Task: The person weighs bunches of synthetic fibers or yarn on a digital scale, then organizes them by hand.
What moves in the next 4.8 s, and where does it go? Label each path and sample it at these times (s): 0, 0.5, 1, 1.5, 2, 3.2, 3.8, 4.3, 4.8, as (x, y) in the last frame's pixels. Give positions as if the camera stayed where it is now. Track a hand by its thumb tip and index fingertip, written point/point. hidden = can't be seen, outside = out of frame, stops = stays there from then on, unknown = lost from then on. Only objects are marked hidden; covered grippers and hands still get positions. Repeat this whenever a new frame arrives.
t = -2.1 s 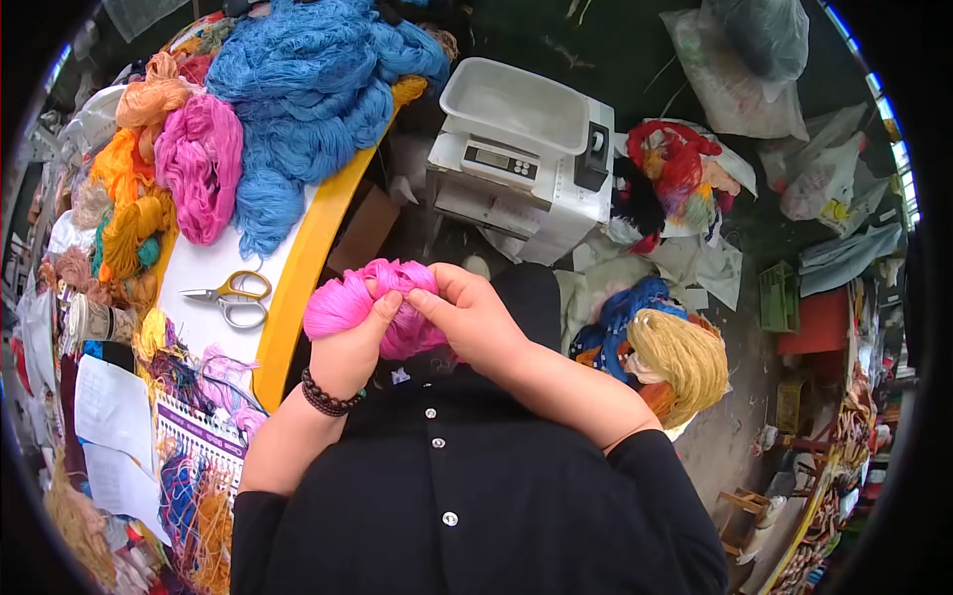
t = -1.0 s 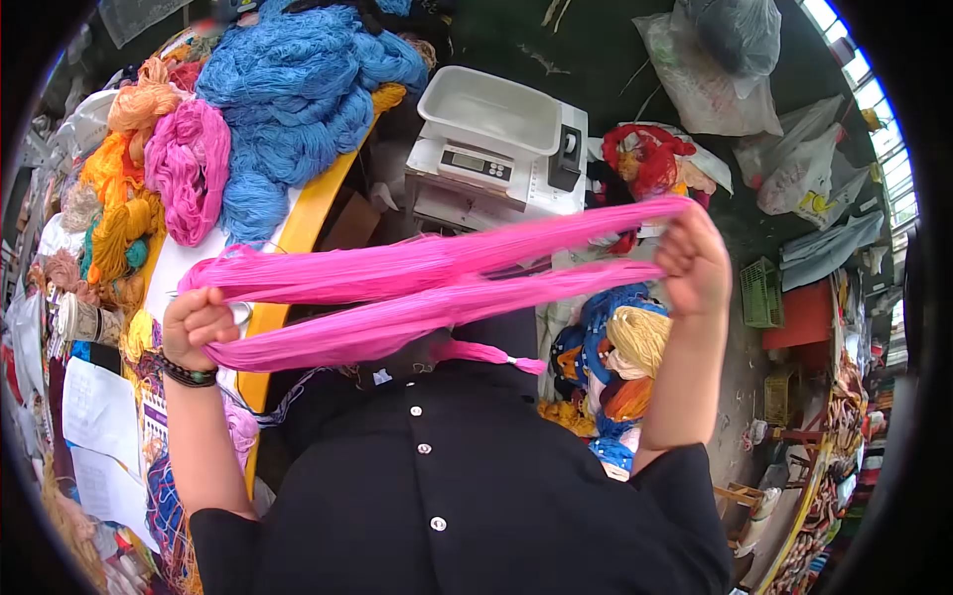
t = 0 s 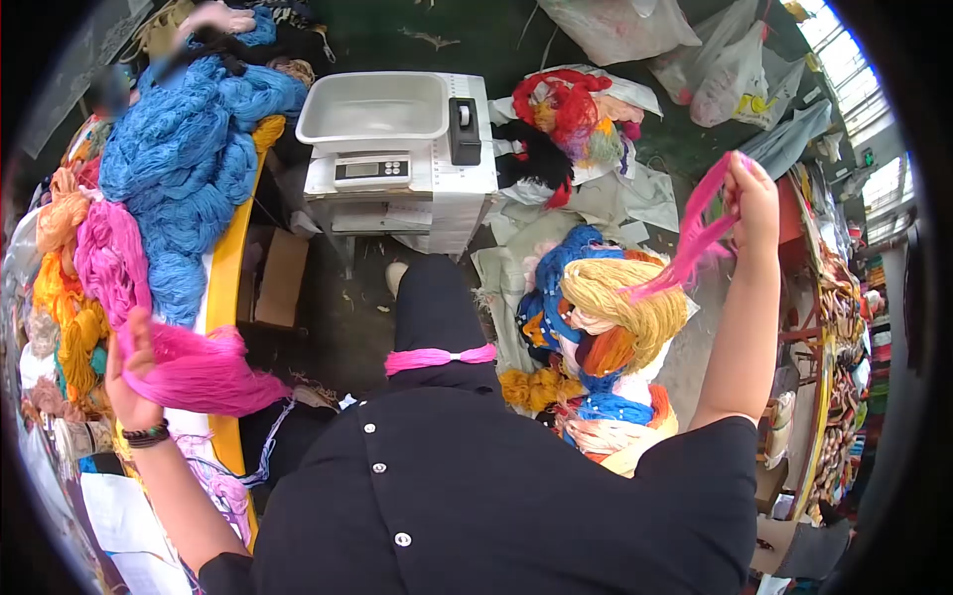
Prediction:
large pink yarn hank: (201, 372) (293, 376) (285, 370) (268, 351) (278, 347) (265, 345) (250, 359) (249, 362) (288, 350)
small pink yarn bunch: (697, 231) (487, 85) (385, 19) (367, 120) stops
left hand: (113, 339)/(133, 314) (257, 362)/(280, 346) (262, 360)/(282, 338) (234, 337)/(263, 306) (269, 338)/(291, 319) (263, 329)/(277, 314) (213, 345)/(224, 351) (134, 368)/(140, 362) (279, 328)/(300, 291)

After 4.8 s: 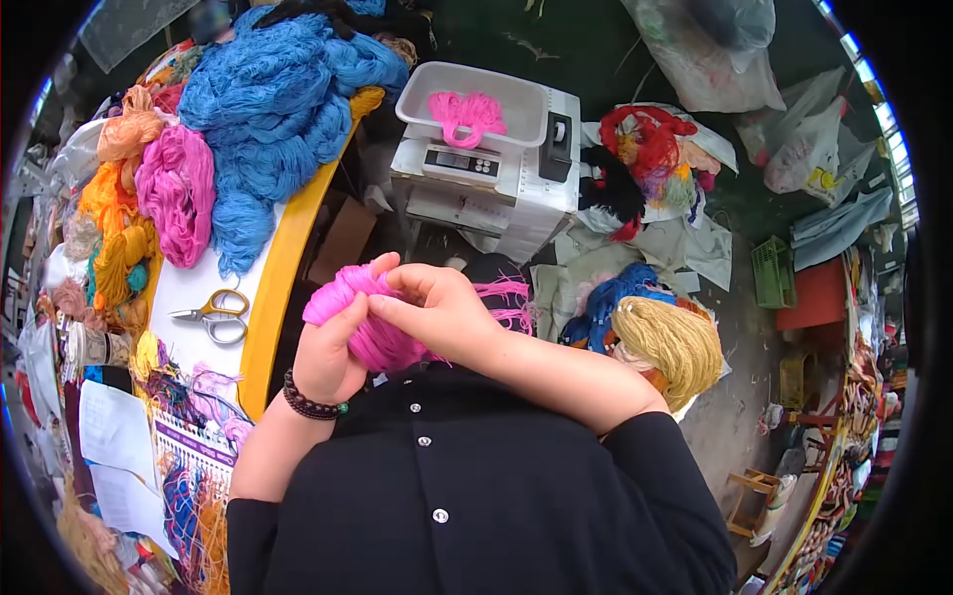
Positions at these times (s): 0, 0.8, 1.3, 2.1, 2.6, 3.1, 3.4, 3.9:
large pink yarn hank: (362, 315) (359, 313) (357, 316) (299, 314) (312, 314) (324, 315) (319, 297) (329, 284)
left hand: (363, 292)/(389, 261) (365, 294)/(376, 279) (147, 295)/(148, 305) (223, 268)/(240, 260) unknown
right hand: (382, 298)/(379, 296) (408, 280)/(401, 286) (717, 236)/(713, 246) (851, 123)/(836, 126) unknown

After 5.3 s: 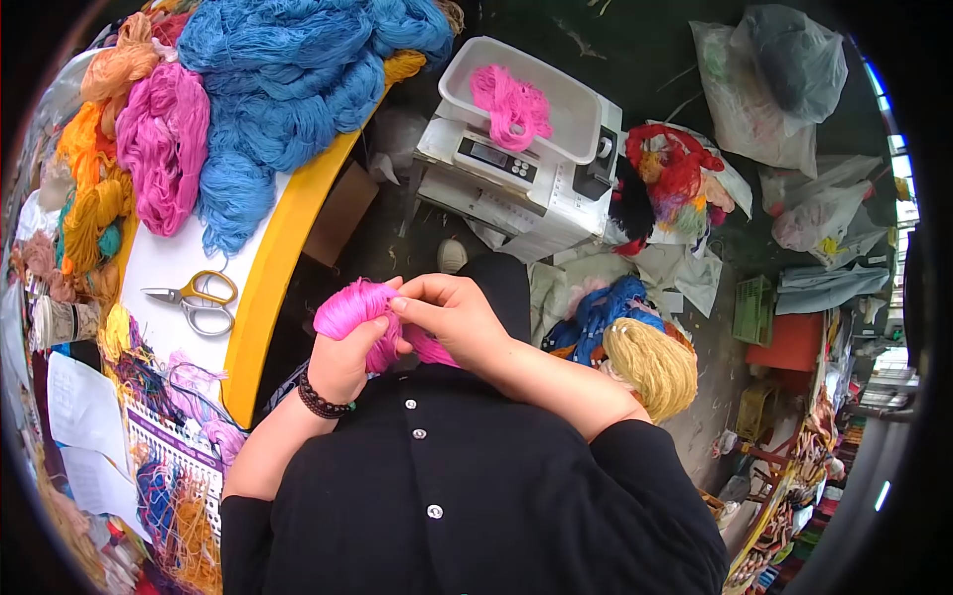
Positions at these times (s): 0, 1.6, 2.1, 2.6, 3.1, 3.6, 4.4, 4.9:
large pink yarn hank: (365, 318) hidden (347, 349) (360, 326) (354, 330) (358, 336) (347, 333) (322, 336)
small pink yarn bunch: (509, 106) (509, 106) (509, 106) (509, 106) (509, 106) (509, 106) (509, 101) (583, 70)
small white label: hidden hidden hidden hidden hidden hidden (509, 108) (438, 154)

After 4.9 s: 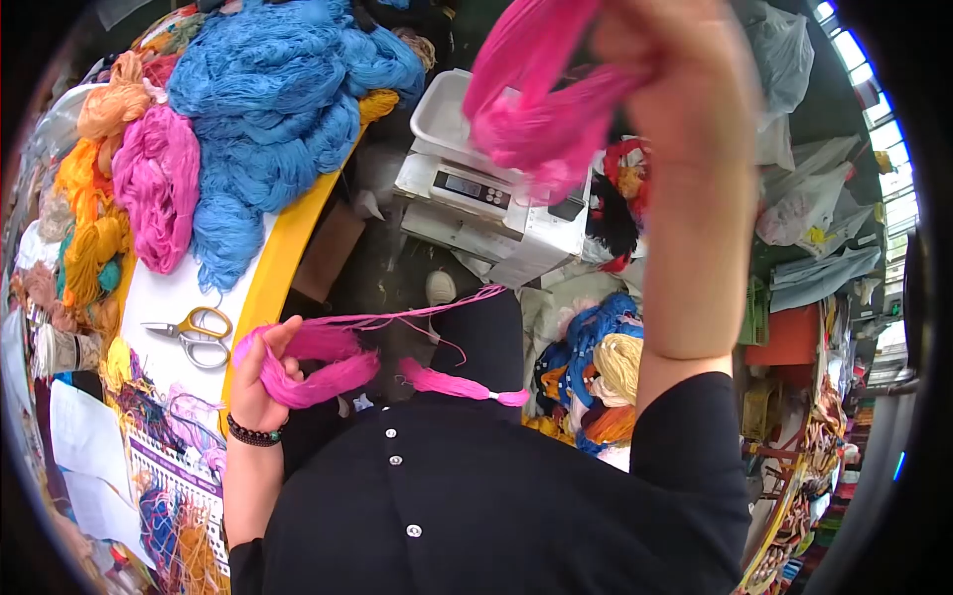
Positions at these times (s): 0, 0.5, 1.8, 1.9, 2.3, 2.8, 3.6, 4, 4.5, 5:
large pink yarn hank: (310, 364) (257, 407) (273, 469) (285, 460) (290, 457) (279, 428) (271, 444) (267, 449) (294, 429) (286, 440)
small pink yarn bunch: (536, 97) (350, 322) (382, 359) (377, 376) (374, 436) (353, 427) (345, 434) (341, 438) (345, 425) (371, 421)
small white label: (405, 189) (297, 286) (343, 280) (274, 366) (302, 364) (353, 406) (354, 421) (349, 450) (354, 424) (359, 397)
left hand: (255, 338)/(280, 326) (271, 402)/(283, 363) (200, 474)/(215, 425) (245, 444)/(271, 388) (344, 484)/(362, 472) (325, 427)/(337, 413) (321, 450)/(328, 465) (324, 450)/(325, 444) (329, 425)/(343, 436) (353, 429)/(346, 422)
right hand: outside (300, 382)/(293, 309) (366, 417)/(343, 311) (373, 475)/(294, 402) (393, 489)/(323, 411) (366, 451)/(358, 439) (352, 469)/(358, 456) (361, 455)/(342, 444) (358, 443)/(353, 438) (357, 422)/(350, 419)

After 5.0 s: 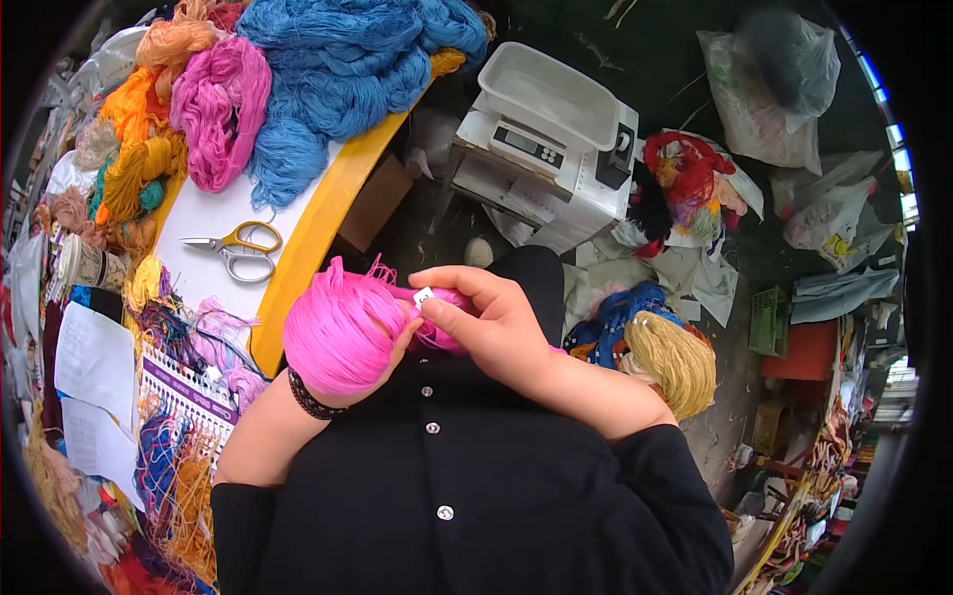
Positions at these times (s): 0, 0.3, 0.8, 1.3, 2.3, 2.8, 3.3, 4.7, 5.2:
large pink yarn hank: (340, 330) (357, 305) (349, 313) (338, 307) (368, 301) (379, 302) (431, 297) hidden hidden
small pink yarn bunch: (435, 320) (428, 326) (427, 318) (527, 330) (506, 340) (496, 345) stops
small white label: (423, 297) (424, 301) (418, 312) (522, 327) hidden hidden (528, 346) stops
left hand: (416, 323)/(410, 315) (409, 308)/(413, 315) (408, 323)/(404, 316) (295, 300)/(318, 260) (317, 256)/(366, 262) (233, 255)/(253, 267) (149, 253)/(156, 244) unknown
right hand: (433, 298)/(424, 298) (428, 312)/(428, 302) (438, 305)/(436, 315) (705, 317)/(699, 313) (404, 286)/(381, 281) (503, 261)/(486, 266) (758, 245)/(754, 252) unknown

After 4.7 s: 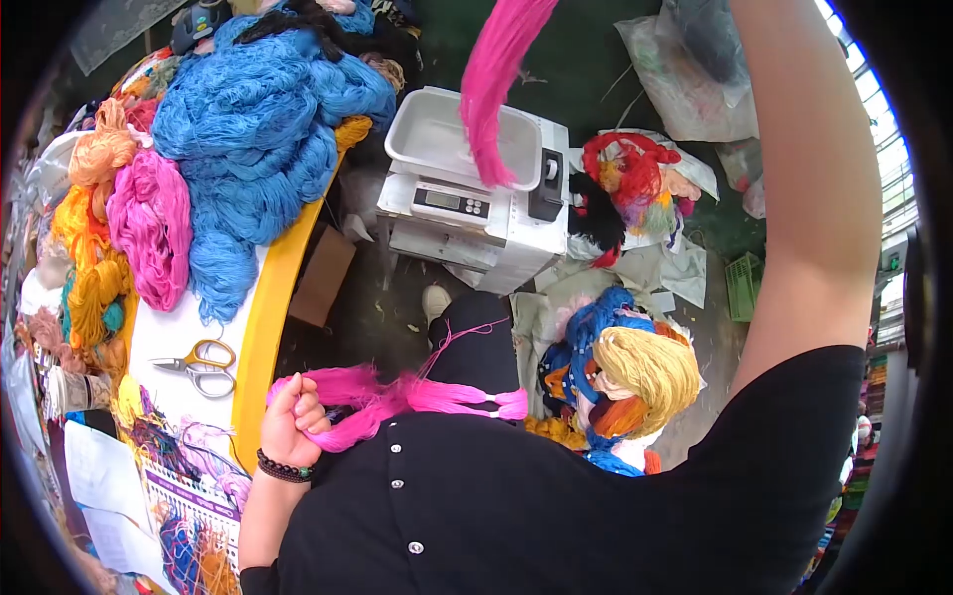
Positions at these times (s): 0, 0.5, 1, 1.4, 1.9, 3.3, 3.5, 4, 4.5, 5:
large pink yarn hank: hidden hidden (332, 376) (328, 380) (337, 405) hidden hidden (338, 399) (341, 403) (345, 402)

